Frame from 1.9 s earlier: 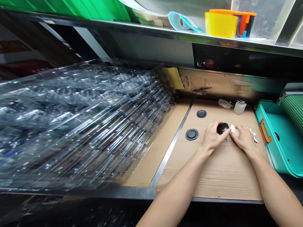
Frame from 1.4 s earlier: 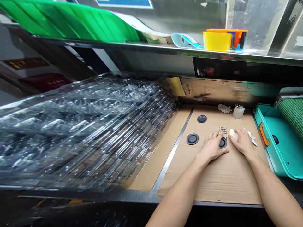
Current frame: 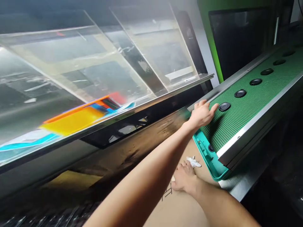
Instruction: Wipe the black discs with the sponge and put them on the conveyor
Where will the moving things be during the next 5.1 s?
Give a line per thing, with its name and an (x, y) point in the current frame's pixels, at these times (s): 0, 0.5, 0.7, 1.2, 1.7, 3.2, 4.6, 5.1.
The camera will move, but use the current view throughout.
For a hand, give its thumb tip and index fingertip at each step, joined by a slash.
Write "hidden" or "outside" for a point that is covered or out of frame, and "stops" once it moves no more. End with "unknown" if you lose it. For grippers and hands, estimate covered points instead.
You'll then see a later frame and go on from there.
black disc: (224, 107) (180, 145) (156, 181) (157, 184) (159, 178) (155, 182) (152, 187) (155, 185)
round cream sponge: (173, 180) (171, 178) (170, 178) (166, 182) (160, 187) stops
small white cloth: (193, 162) (193, 162) (193, 162) (193, 162) (181, 160) (162, 186) (145, 192) (161, 160)
left hand: (218, 108)/(214, 110) (181, 141)/(182, 137) (156, 176)/(158, 173) (150, 183)/(159, 176) (153, 178)/(155, 177) (149, 180)/(154, 179) (144, 182)/(152, 180) (146, 180)/(153, 178)

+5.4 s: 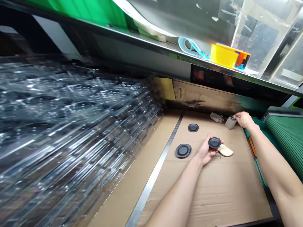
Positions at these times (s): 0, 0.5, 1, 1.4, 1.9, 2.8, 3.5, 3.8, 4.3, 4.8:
small white cloth: (235, 117) (235, 114) (215, 140) (217, 141) (219, 140) (234, 116) (228, 129) (217, 140) (217, 143) (219, 141)
left hand: (211, 133)/(216, 137) (211, 134)/(217, 133) (212, 135)/(217, 134) (214, 137)/(218, 135) (215, 137)/(220, 138) (215, 137)/(220, 135) (214, 136)/(218, 134) (213, 137)/(217, 134) (214, 138)/(218, 136) (216, 138)/(220, 137)
right hand: (237, 115)/(235, 115) (236, 115)/(235, 114) (214, 140)/(212, 139) (214, 141)/(212, 142) (219, 138)/(217, 139) (236, 115)/(234, 115) (230, 129)/(228, 130) (214, 141)/(212, 141) (216, 142)/(213, 142) (218, 139)/(215, 140)

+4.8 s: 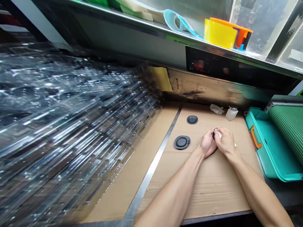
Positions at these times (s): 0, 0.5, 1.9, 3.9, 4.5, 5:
small white cloth: (218, 133) (235, 129) (223, 132) hidden (232, 138) (232, 138)
right hand: (217, 132)/(214, 133) (235, 128)/(234, 130) (223, 130)/(221, 131) unknown

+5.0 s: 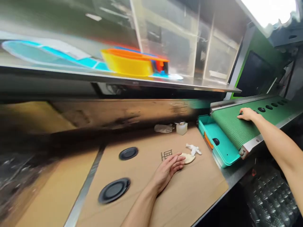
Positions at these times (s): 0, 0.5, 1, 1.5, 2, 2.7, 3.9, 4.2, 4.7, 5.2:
black disc: (241, 114) (168, 162) (156, 158) (165, 159) (165, 158) (164, 159) (165, 158) (166, 158) (163, 159) (166, 156)
round cream sponge: (187, 158) (182, 156) (176, 154) (163, 165) (164, 162) (177, 146) (168, 150) (169, 150) (166, 154) (172, 150)
left hand: (180, 157)/(182, 154) (155, 153)/(172, 152) (147, 154)/(157, 148) (157, 154)/(168, 150) (157, 155)/(167, 151) (155, 154)/(167, 151) (160, 153)/(170, 148) stops
right hand: (238, 117)/(241, 113) (169, 169)/(158, 160) (178, 158)/(176, 153) (164, 166)/(160, 160) (167, 162)/(165, 156) (177, 151)/(177, 144) (169, 158)/(169, 150) (170, 157)/(169, 152) (169, 158)/(170, 153) (172, 157)/(173, 152)

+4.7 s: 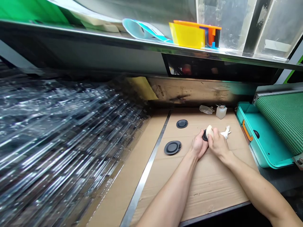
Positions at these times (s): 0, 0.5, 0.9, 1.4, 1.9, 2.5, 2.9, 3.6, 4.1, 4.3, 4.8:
black disc: (206, 135) (208, 133) (200, 132) (204, 133) (210, 140) (210, 138) (214, 141) (214, 142) (216, 142) stops
round cream sponge: (209, 131) (214, 129) (211, 144) (222, 153) stops
small white cloth: (226, 132) (226, 132) (226, 132) (225, 133) (229, 136) (219, 139) stops
left hand: (204, 129)/(212, 127) (204, 130)/(212, 127) (194, 129)/(200, 123) (198, 127)/(206, 129) (206, 130)/(216, 135) (206, 132)/(216, 135) (210, 129)/(219, 141) (210, 130)/(219, 142) (212, 130)/(219, 146) stops
right hand: (211, 135)/(211, 131) (213, 135)/(214, 132) (214, 137)/(214, 139) (225, 131)/(226, 132) (225, 128)/(226, 127) (217, 134)/(217, 136) (217, 136)/(215, 137) (219, 138)/(217, 142) stops

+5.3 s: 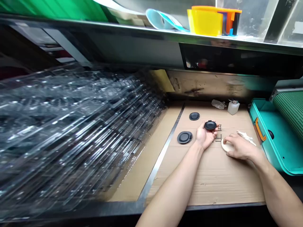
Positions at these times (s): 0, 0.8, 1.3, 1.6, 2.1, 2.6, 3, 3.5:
black disc: (210, 125) (219, 129) (212, 125) (218, 125) (218, 126) (224, 131) (213, 127) (180, 138)
round cream sponge: (226, 146) (224, 126) (225, 137) (225, 139) (226, 137) (232, 123) (228, 129) (227, 135)
left hand: (206, 121)/(215, 120) (216, 125)/(223, 125) (207, 122)/(213, 120) (224, 130)/(214, 116) (226, 131)/(215, 115) (229, 132)/(223, 123) (215, 121)/(212, 122) (185, 133)/(182, 130)
right hand: (226, 149)/(224, 142) (222, 132)/(220, 127) (223, 141)/(222, 138) (222, 142)/(222, 138) (224, 140)/(222, 136) (232, 127)/(232, 124) (227, 133)/(227, 130) (224, 138)/(224, 138)

